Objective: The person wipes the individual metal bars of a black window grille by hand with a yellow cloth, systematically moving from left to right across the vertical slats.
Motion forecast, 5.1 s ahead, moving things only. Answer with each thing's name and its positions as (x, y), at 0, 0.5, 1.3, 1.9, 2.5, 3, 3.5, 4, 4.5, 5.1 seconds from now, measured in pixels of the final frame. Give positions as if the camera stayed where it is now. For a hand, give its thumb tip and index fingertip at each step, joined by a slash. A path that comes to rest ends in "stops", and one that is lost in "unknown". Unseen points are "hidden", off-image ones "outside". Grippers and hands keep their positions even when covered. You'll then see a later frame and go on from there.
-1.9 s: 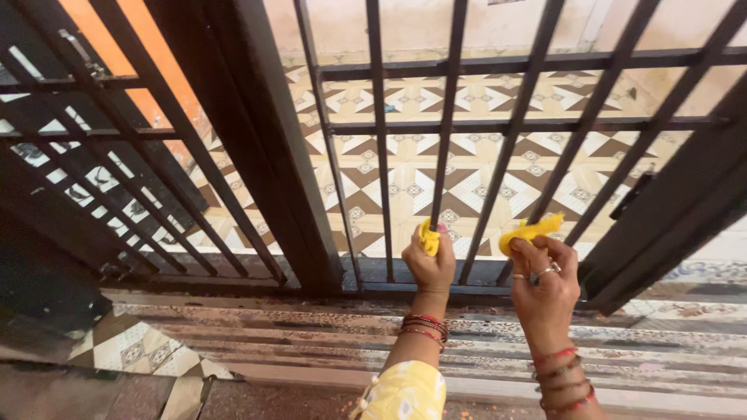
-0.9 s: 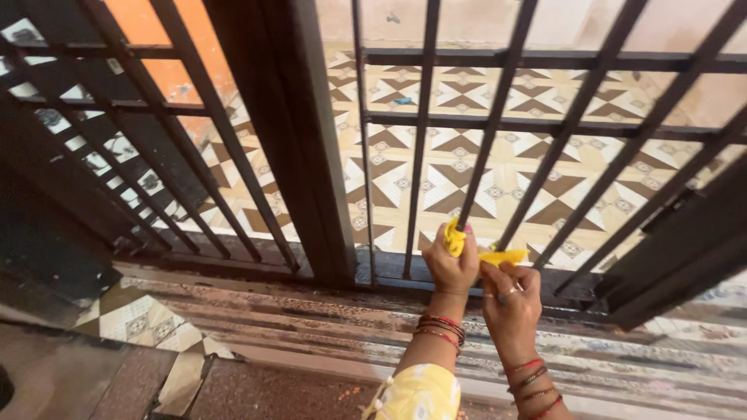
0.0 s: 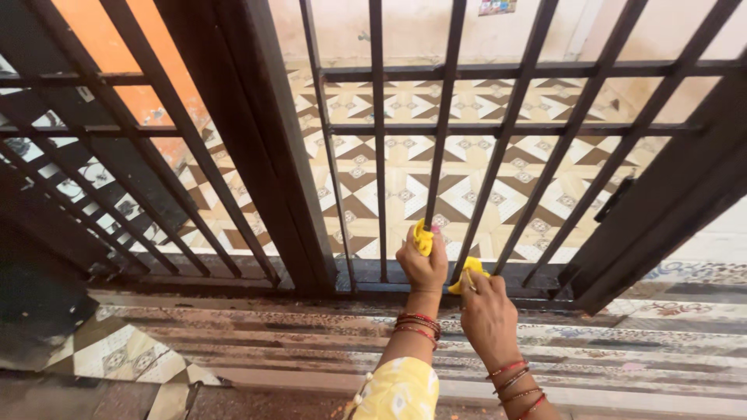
yellow cloth: (423, 238) (425, 238) (421, 276) (391, 235) (386, 272) (357, 265) (375, 284) (371, 270) (372, 265) (363, 272)
yellow cloth: (468, 274) (510, 274) (510, 270) (513, 270) (514, 272) (515, 270) (517, 272) (446, 301) (486, 309) (537, 320)
left hand: (435, 225)/(431, 226) (438, 227)/(433, 224) (432, 278)/(426, 272) (405, 237)/(396, 231) (391, 281)/(384, 276) (364, 273)/(358, 269) (372, 290)/(374, 279) (388, 279)/(384, 285) (379, 277)/(380, 281) (380, 280)/(381, 285)
right hand: (471, 299)/(465, 277) (507, 301)/(504, 286) (502, 300)/(496, 291) (503, 299)/(499, 294) (504, 304)/(500, 297) (505, 303)/(501, 297) (505, 300)/(507, 293) (437, 316)/(431, 295) (387, 312)/(382, 303) (548, 334)/(549, 313)

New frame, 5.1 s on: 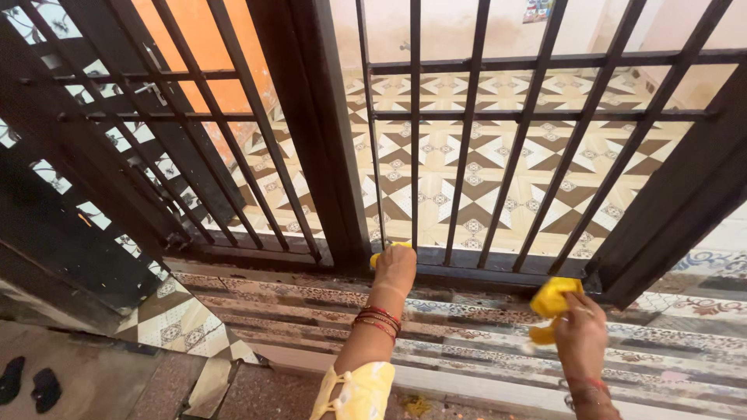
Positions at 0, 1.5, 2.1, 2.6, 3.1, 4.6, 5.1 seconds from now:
yellow cloth: (391, 250) (384, 253) (377, 259) (384, 253) (392, 250) (423, 253) (427, 251)
yellow cloth: (553, 300) (568, 227) (553, 225) (511, 252) (483, 222) (487, 274) (531, 263)
left hand: (406, 258)/(407, 263) (406, 259)/(407, 262) (408, 259)/(408, 263) (407, 259)/(408, 261) (405, 261)/(407, 264) (432, 268)/(431, 254) (438, 260)/(440, 258)
right hand: (564, 314)/(565, 294) (560, 236)/(577, 234) (532, 245)/(543, 229) (507, 258)/(521, 255) (478, 229)/(489, 225) (495, 296)/(491, 272) (522, 290)/(522, 265)

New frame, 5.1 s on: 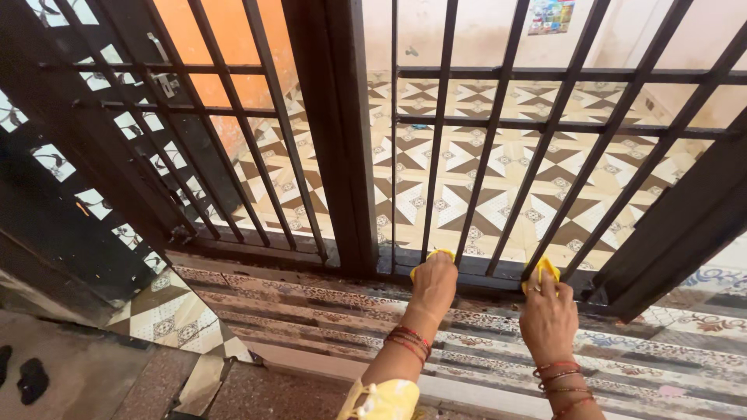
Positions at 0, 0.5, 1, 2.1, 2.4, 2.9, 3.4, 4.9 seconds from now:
yellow cloth: (437, 257) (467, 264) (469, 256) (467, 254) (469, 255) (440, 280) (462, 256) (426, 259)
yellow cloth: (543, 273) (532, 269) (564, 292) (614, 255) (602, 288) (497, 274) (396, 254) (531, 267)
left hand: (447, 266)/(449, 264) (475, 285)/(475, 264) (478, 273)/(478, 276) (473, 268)/(473, 272) (471, 268)/(471, 273) (477, 272)/(476, 273) (473, 272)/(474, 275) (423, 255)/(417, 250)
right hand: (532, 299)/(534, 275) (530, 289)/(525, 287) (570, 318)/(566, 286) (592, 278)/(608, 266) (580, 309)/(594, 298) (481, 306)/(484, 285) (385, 297)/(394, 269) (490, 332)/(530, 282)

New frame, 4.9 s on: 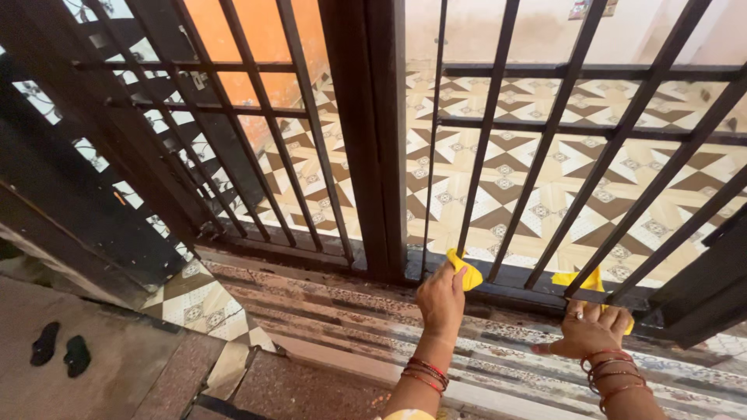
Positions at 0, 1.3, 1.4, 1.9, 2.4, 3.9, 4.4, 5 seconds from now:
yellow cloth: (466, 272) (471, 240) (469, 244) (491, 265) (512, 259) (482, 264) hidden hidden
yellow cloth: (584, 283) (587, 285) (587, 285) (591, 283) (592, 283) (588, 275) (576, 284) (652, 257)
left hand: (463, 267)/(456, 261) (474, 243)/(468, 238) (473, 244)/(467, 243) (488, 271)/(486, 259) (515, 259)/(509, 255) (493, 277)/(490, 283) (481, 274)/(481, 280) (484, 273)/(483, 277)
right hand: (533, 353)/(580, 300) (538, 363)/(580, 304) (539, 362)/(581, 303) (541, 361)/(584, 302) (544, 363)/(585, 301) (587, 302)/(593, 287) (573, 300)/(573, 283) (642, 271)/(646, 257)

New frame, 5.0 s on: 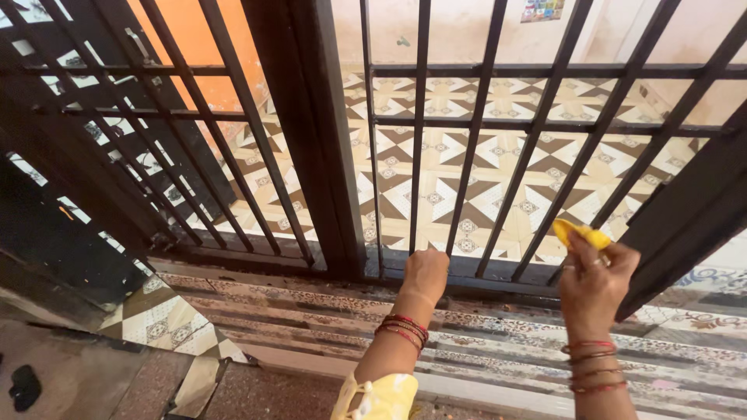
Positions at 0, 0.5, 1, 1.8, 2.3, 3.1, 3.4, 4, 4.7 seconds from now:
yellow cloth: hidden hidden hidden (446, 272) (443, 263) (439, 251) (448, 271) stops
yellow cloth: (580, 236) (548, 290) (606, 261) (592, 297) (463, 277) (455, 257) (541, 267) (639, 277) (602, 281)
right hand: (574, 250)/(575, 237) (557, 304)/(555, 289) (594, 270)/(597, 265) (584, 317)/(591, 295) (453, 294)/(468, 277) (448, 289)/(446, 287) (533, 290)/(533, 292) (634, 287)/(648, 268) (594, 283)/(600, 284)

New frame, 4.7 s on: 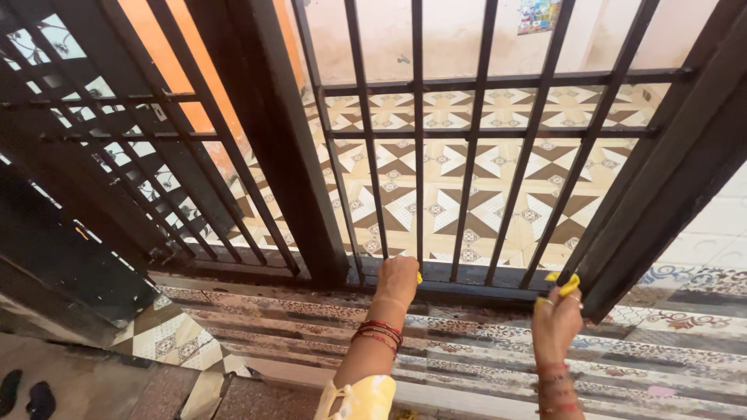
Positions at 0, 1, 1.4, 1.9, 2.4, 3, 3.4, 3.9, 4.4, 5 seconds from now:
yellow cloth: (419, 278) (421, 278) hidden hidden hidden (416, 263) (396, 274) (367, 252) (381, 275) (373, 280)
yellow cloth: (565, 283) (528, 274) (502, 235) (480, 273) (458, 236) (444, 266) (412, 237) (414, 264) (413, 273) (419, 278)
left hand: (411, 268)/(414, 271) (414, 269)/(415, 271) (416, 269)/(418, 271) (414, 271)/(414, 275) (416, 271)/(418, 276) (414, 277)/(414, 275) (404, 296)/(402, 273) (368, 266)/(360, 249) (384, 273)/(376, 275) (369, 283)/(368, 279)
right hand: (557, 285)/(564, 286) (523, 275)/(530, 264) (490, 225)/(488, 234) (478, 268)/(481, 266) (445, 228)/(448, 235) (442, 267)/(446, 260) (409, 242)/(416, 232) (408, 264)/(414, 261) (412, 290)/(410, 265) (417, 292)/(421, 273)

